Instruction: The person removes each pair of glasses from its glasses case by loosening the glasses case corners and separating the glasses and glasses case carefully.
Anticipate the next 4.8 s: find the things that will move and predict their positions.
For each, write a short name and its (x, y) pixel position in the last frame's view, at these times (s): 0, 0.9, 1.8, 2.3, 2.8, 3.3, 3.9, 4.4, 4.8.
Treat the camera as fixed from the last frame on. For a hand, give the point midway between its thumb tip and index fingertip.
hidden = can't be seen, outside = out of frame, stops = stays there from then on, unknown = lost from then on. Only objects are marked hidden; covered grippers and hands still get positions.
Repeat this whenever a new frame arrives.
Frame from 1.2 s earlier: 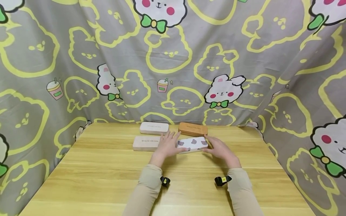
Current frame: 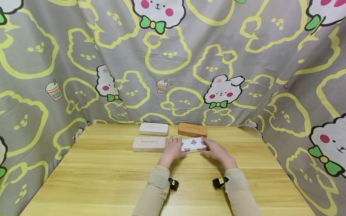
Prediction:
white glasses case with gray bear pattern: (191, 145) (192, 145) (192, 140) (196, 140) (208, 143) (220, 149) (230, 155) (234, 158) (238, 159)
left hand: (185, 147) (185, 147) (187, 142) (192, 142) (202, 146) (214, 151) (224, 157) (229, 160) (232, 161)
right hand: (202, 145) (201, 145) (202, 139) (207, 139) (218, 144) (230, 150) (241, 156) (244, 158) (247, 160)

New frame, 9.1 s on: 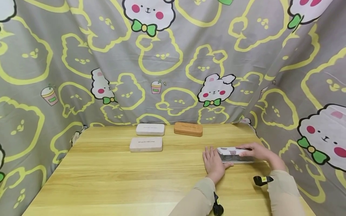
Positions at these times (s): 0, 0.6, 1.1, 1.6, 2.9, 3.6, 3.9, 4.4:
right hand: (239, 152) (239, 151) (239, 149) (240, 147) (240, 141) (240, 138) (238, 139) (240, 146)

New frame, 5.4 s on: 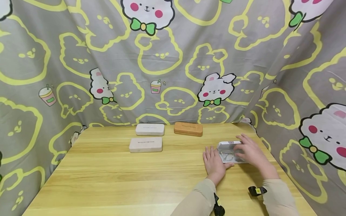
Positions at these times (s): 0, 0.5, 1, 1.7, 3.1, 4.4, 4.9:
gold wire-frame glasses: (234, 157) (234, 157) (233, 157) (235, 156) (243, 154) (245, 168) (245, 172)
right hand: (237, 155) (237, 155) (237, 156) (239, 156) (247, 153) (249, 167) (248, 170)

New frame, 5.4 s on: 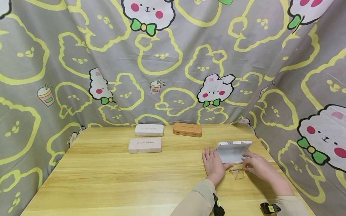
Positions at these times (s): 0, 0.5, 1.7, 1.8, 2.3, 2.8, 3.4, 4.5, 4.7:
right hand: (247, 171) (247, 169) (244, 150) (243, 148) (240, 145) (238, 143) (237, 139) (238, 146) (238, 147)

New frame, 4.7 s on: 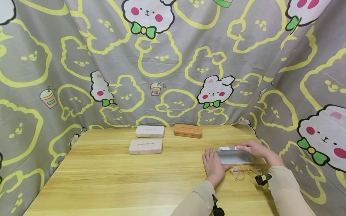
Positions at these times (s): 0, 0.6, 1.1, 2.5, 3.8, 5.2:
right hand: (238, 148) (238, 150) (239, 151) (239, 154) (238, 157) (238, 159)

